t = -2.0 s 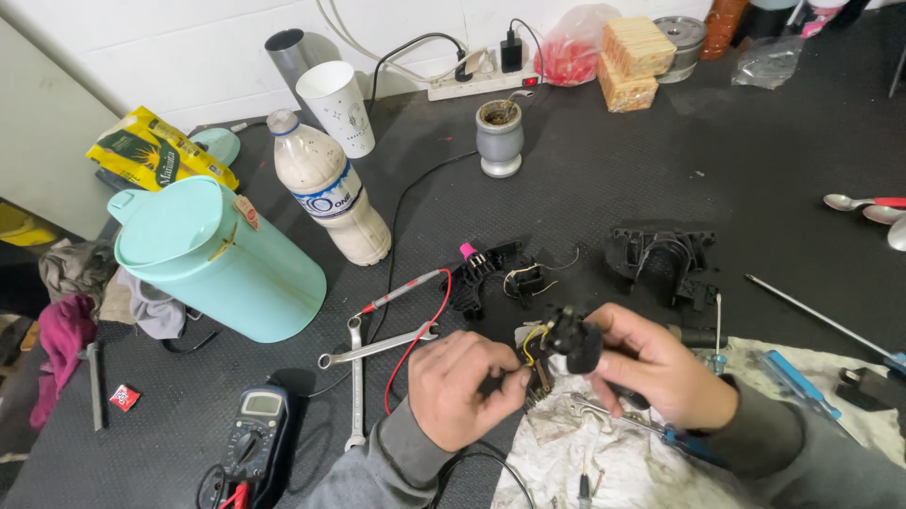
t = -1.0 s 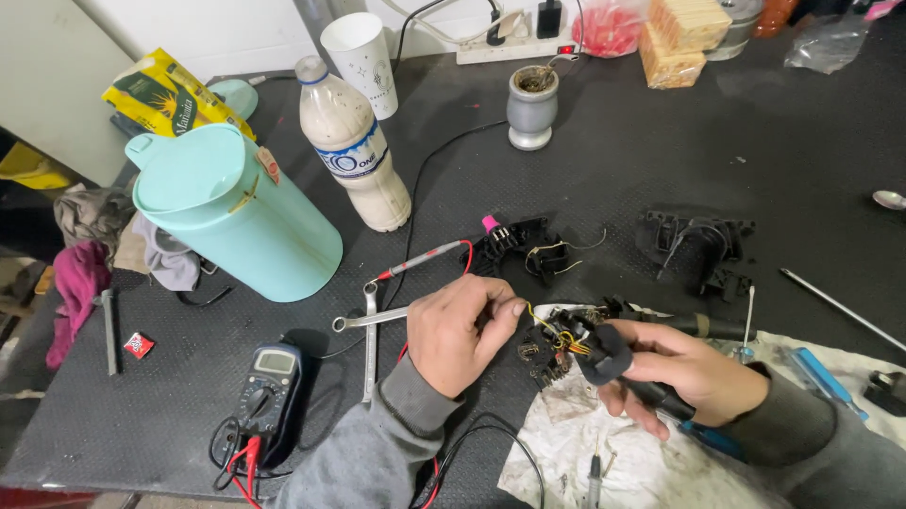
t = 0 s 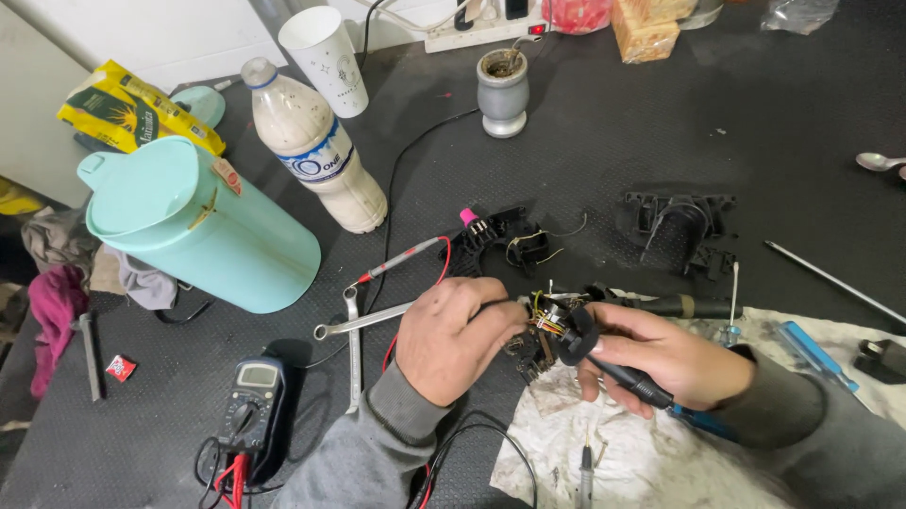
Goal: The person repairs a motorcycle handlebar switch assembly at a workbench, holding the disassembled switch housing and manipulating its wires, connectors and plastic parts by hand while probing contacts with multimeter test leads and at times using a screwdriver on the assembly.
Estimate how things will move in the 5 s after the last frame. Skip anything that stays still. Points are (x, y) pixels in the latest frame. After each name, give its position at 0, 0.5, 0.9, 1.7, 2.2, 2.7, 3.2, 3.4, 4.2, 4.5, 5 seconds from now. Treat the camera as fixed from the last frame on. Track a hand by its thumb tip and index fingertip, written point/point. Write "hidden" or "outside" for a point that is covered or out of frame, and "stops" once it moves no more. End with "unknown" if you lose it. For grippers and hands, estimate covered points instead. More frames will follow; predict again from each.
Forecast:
black switch stalk with yellow and red wires: (597, 353) (596, 359) (596, 361) (598, 365) (592, 365) (582, 374) (586, 382) (584, 384) (587, 382) (587, 379) (587, 363)
right hand: (600, 341)/(565, 332) (600, 347)/(559, 332) (599, 348)/(558, 333) (601, 347)/(554, 328) (588, 350)/(552, 335) (574, 383)/(549, 342) (576, 394)/(553, 348) (574, 395)/(552, 354) (584, 371)/(547, 339) (586, 369)/(550, 350) (589, 347)/(558, 331)

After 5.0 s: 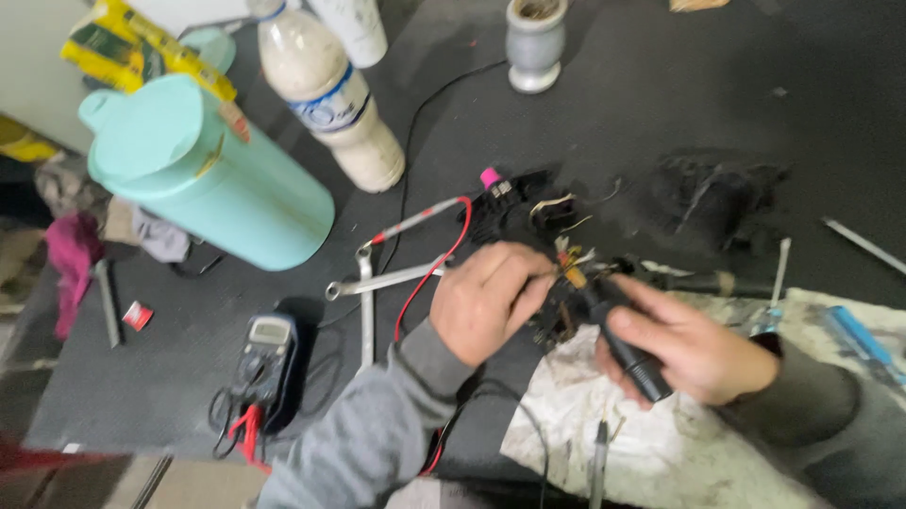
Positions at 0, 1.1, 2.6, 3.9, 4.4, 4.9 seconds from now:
black switch stalk with yellow and red wires: (617, 328) (589, 275) (750, 343) (716, 353) stops
left hand: (547, 277)/(542, 263) outside (665, 246)/(749, 263) (604, 151)/(700, 142) unknown
right hand: (622, 312)/(588, 294) (353, 314)/(269, 328) (752, 362)/(761, 308) (626, 328)/(635, 312) unknown

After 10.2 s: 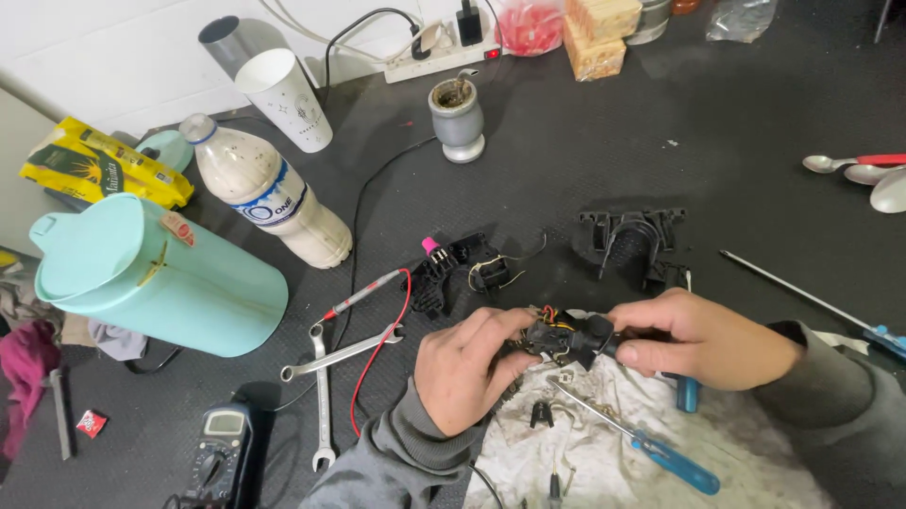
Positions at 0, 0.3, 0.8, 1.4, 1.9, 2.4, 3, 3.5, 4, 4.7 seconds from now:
black switch stalk with yellow and red wires: (590, 338) (591, 339) (587, 342) (589, 343) (590, 344) (595, 345) (590, 346) (589, 346) (595, 347) (610, 332)
left hand: (535, 361)/(526, 316) (533, 363)/(525, 317) (527, 364)/(521, 318) (527, 363)/(523, 313) (526, 365)/(523, 323) (524, 367)/(527, 339) (525, 365)/(524, 328) (525, 362)/(524, 320) (529, 365)/(526, 320) (536, 437)/(536, 397)
right hand: (621, 357)/(596, 350) (618, 359)/(590, 351) (614, 361)/(589, 362) (616, 357)/(593, 360) (617, 368)/(592, 352) (618, 377)/(594, 352) (615, 370)/(594, 358) (614, 367)/(606, 367) (622, 367)/(603, 357) (635, 352)/(617, 335)

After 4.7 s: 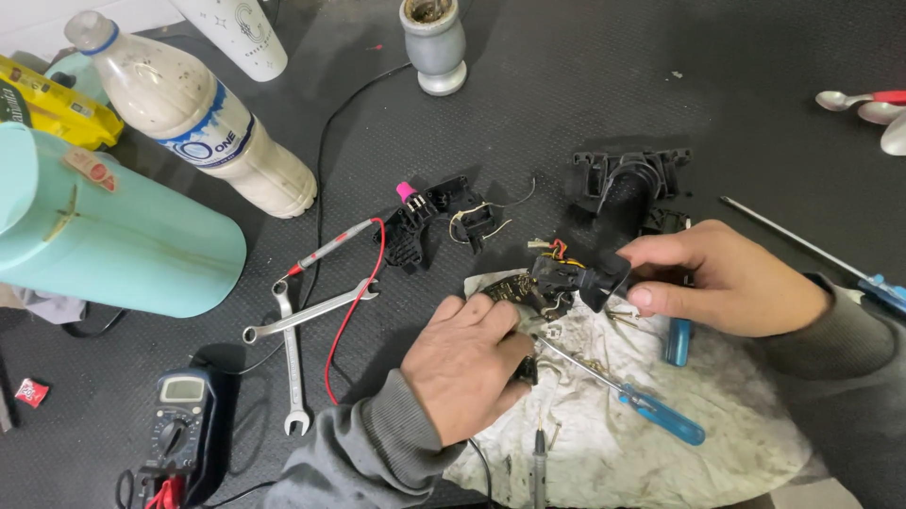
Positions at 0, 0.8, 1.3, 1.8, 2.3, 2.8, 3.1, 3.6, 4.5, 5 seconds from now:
black switch stalk with yellow and red wires: (604, 279) (600, 282) (604, 272) (595, 276) (593, 278) (597, 288) (596, 292) (592, 295) (588, 308) (582, 316)
small black U-shaped plastic clip: (527, 370) (534, 367) (544, 333) (510, 303) (516, 307) (525, 311) (533, 309) (529, 307) (541, 320) (539, 329)
left hand: (525, 392)/(526, 351) (525, 386)/(536, 350) (530, 349)/(546, 318) (505, 315)/(521, 283) (510, 323)/(523, 293) (512, 328)/(519, 294) (508, 324)/(517, 291) (505, 320)/(517, 291) (518, 325)/(525, 305) (524, 328)/(529, 306)
right hand: (634, 301)/(614, 282) (633, 303)/(607, 282) (634, 298)/(607, 276) (631, 299)/(608, 276) (629, 299)/(608, 276) (624, 312)/(601, 281) (624, 315)/(601, 286) (618, 319)/(591, 297) (607, 337)/(586, 310) (608, 346)/(582, 316)

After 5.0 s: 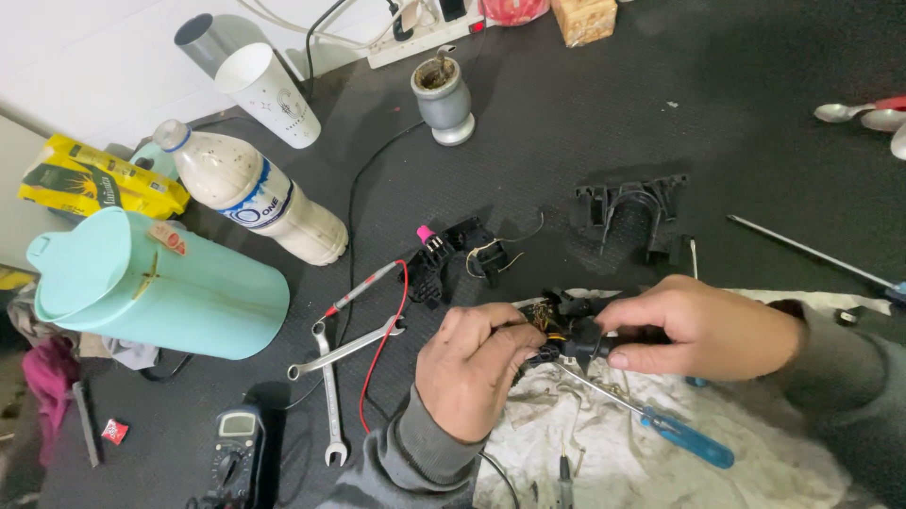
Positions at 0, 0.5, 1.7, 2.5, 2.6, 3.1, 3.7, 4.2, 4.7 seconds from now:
left hand: (532, 352)/(534, 331) (538, 353)/(538, 331) (531, 345)/(529, 334) (518, 337)/(518, 326) stops
right hand: (616, 366)/(592, 340) (615, 368)/(597, 348) (611, 358)/(588, 338) (614, 361)/(594, 343) (613, 361)/(593, 343) (617, 362)/(595, 347) (618, 362)/(597, 352) (619, 361)/(598, 354) (618, 356)/(628, 372)

